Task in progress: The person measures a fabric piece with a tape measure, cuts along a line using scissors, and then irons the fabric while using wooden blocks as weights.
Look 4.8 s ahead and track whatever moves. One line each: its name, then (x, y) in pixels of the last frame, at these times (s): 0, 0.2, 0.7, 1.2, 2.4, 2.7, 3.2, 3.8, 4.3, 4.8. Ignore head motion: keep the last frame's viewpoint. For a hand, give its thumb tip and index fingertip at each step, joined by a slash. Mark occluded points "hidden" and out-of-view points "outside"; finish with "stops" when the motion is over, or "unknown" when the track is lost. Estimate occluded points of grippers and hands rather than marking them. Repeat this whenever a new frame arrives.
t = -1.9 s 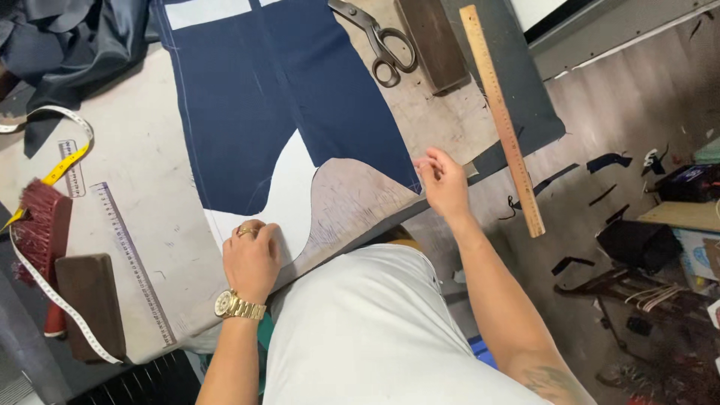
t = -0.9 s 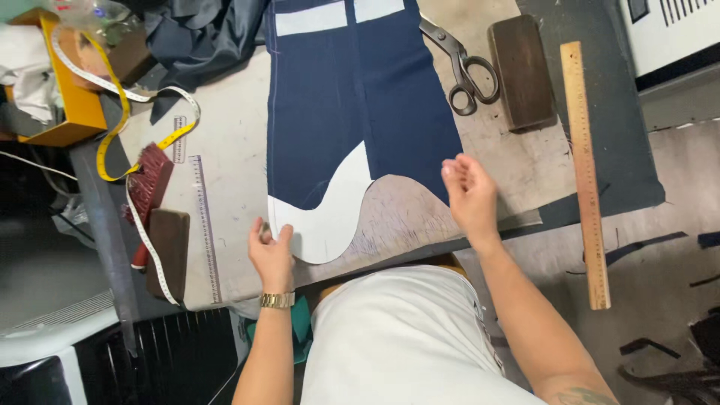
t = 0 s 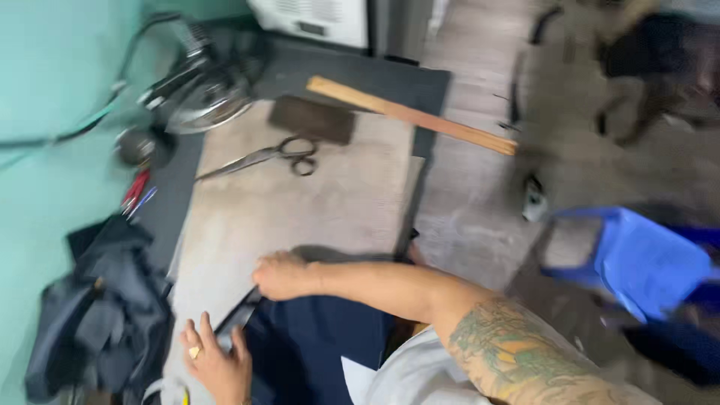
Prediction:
navy fabric piece with white interfacing: (315, 351) (349, 319) (570, 337) outside outside outside outside (703, 346) (703, 357) (697, 344)
left hand: (237, 329)/(212, 318) (307, 303)/(299, 299) (529, 279)/(538, 280) (674, 376)/(673, 375) outside outside outside (688, 326)/(671, 321) (643, 335)/(631, 334) (623, 313)/(608, 308)
right hand: (267, 282)/(267, 281) (362, 267)/(360, 265) (661, 373)/(667, 388) outside outside outside outside outside outside outside

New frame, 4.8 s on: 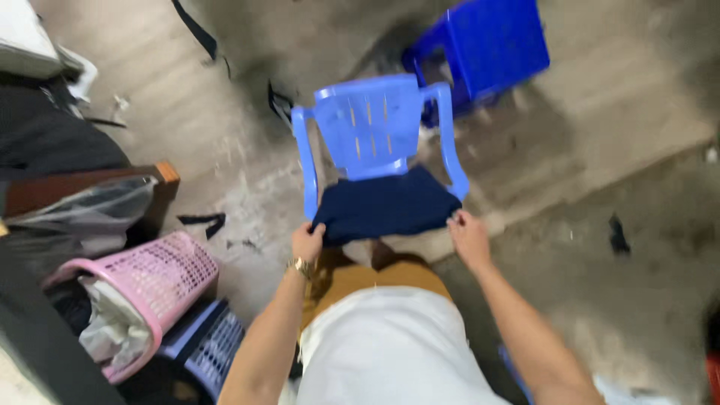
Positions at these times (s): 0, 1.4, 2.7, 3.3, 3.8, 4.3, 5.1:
left hand: (322, 225)/(316, 225) outside outside outside outside outside outside

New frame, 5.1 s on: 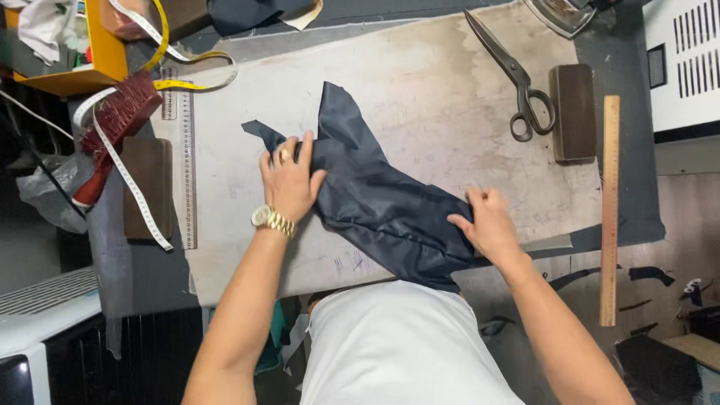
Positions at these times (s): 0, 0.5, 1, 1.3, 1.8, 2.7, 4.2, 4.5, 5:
dark satin lining piece: (371, 202) (376, 214) (384, 211) (401, 242) (385, 200) (384, 203) (367, 212) (358, 206) (352, 207)
dark brown wooden block: (573, 114) (573, 114) (573, 114) (573, 114) (573, 114) (578, 102) (485, 148) (489, 148) (482, 157)
left hand: (322, 171)/(317, 149) (298, 258)/(288, 248) (338, 213)/(341, 205) (325, 216)/(330, 220) (307, 186)/(295, 180) (270, 194)/(270, 186) (250, 236)/(238, 228) (239, 228)/(213, 219) (177, 193)/(135, 178)
right hand: (453, 216)/(467, 192) (474, 269)/(478, 259) (460, 226)/(461, 223) (503, 218)/(491, 211) (483, 160)/(492, 147) (559, 117)/(585, 102) (457, 159)/(476, 136) (468, 159)/(482, 141) (461, 165)/(478, 146)

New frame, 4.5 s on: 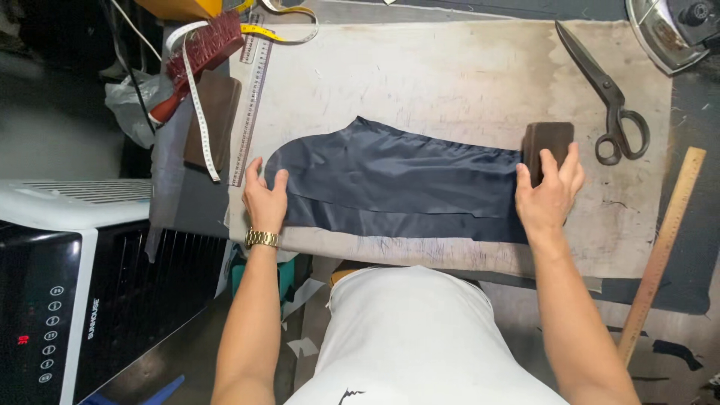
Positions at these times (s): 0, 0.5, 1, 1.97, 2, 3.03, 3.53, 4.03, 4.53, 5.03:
dark satin lining piece: (396, 186) (390, 185) (390, 185) (395, 196) (398, 189) (403, 195) (411, 191) (389, 189) (386, 191) (382, 190)
dark brown wooden block: (547, 163) (536, 171) (532, 180) (538, 176) stops
dark brown wooden block: (212, 121) (219, 109) (240, 134) (453, 146) (480, 144) (550, 167) stops
steam iron: (675, 32) (675, 32) (675, 32) (675, 32) (675, 32) (675, 32) outside (482, 132) (450, 153) (450, 148)
left hand: (283, 174)/(262, 160) (238, 128)/(206, 104) (242, 138)/(220, 119) (395, 153)/(396, 123) (382, 139)/(384, 115) (360, 126)/(351, 133) (362, 122)/(351, 126) (355, 121)/(346, 121) stops
right hand: (521, 168)/(541, 154) (511, 174)/(535, 159) (537, 192)/(554, 184) (444, 184)/(472, 145) (461, 180)/(495, 146) unknown

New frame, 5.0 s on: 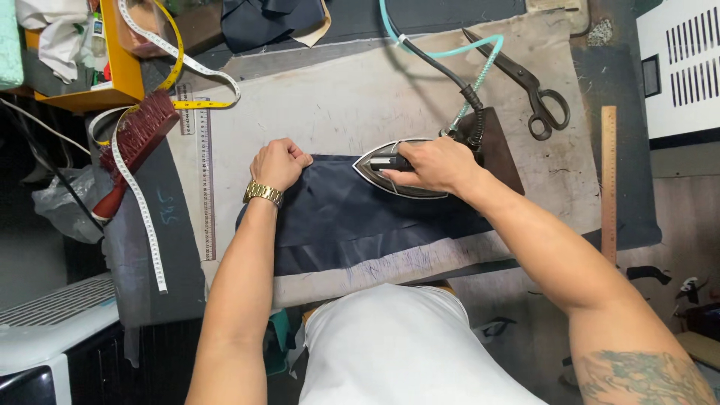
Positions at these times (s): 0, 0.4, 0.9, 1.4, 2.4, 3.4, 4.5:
steam iron: (407, 169) (391, 169) (396, 169) (387, 169) (350, 167) (328, 162) (319, 155)
left hand: (309, 159)/(300, 162) (308, 160)/(300, 163) (307, 159)/(300, 163) (307, 160)/(300, 162) (283, 199)/(269, 188) (434, 203)/(439, 188) (455, 145)/(435, 149)
right hand: (387, 177)/(413, 164) (367, 174)/(394, 162) (372, 177)/(401, 165) (359, 176)/(390, 165) (319, 182)/(347, 168) (296, 180)/(317, 161) (291, 176)/(310, 152)

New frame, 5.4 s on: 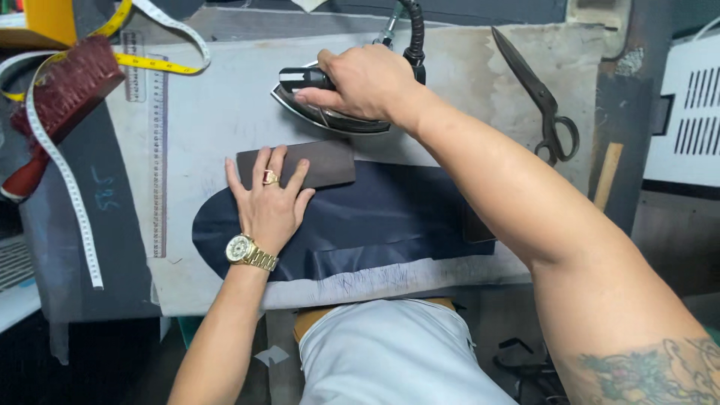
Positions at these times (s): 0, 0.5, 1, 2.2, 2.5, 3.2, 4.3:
dark brown wooden block: (478, 225) (487, 189) (530, 207) (353, 172) (338, 156) (300, 166) (449, 187)
dark brown wooden block: (298, 166) (351, 171) stops
steam iron: (335, 99) (453, 89) (477, 81) (502, 127) (463, 195) (517, 183) (533, 181)
left hand: (314, 188)/(306, 164) (510, 240)/(503, 190) (515, 238)/(521, 208) (401, 163)/(407, 158) (348, 139)/(352, 133) (307, 190)/(289, 168) (432, 210)/(446, 188)
right hand: (299, 97)/(342, 78) (424, 61)/(462, 64) (445, 57)/(482, 62) (482, 114)/(485, 104) (437, 198)/(453, 189) (506, 202)/(529, 187) (524, 172)/(546, 177)

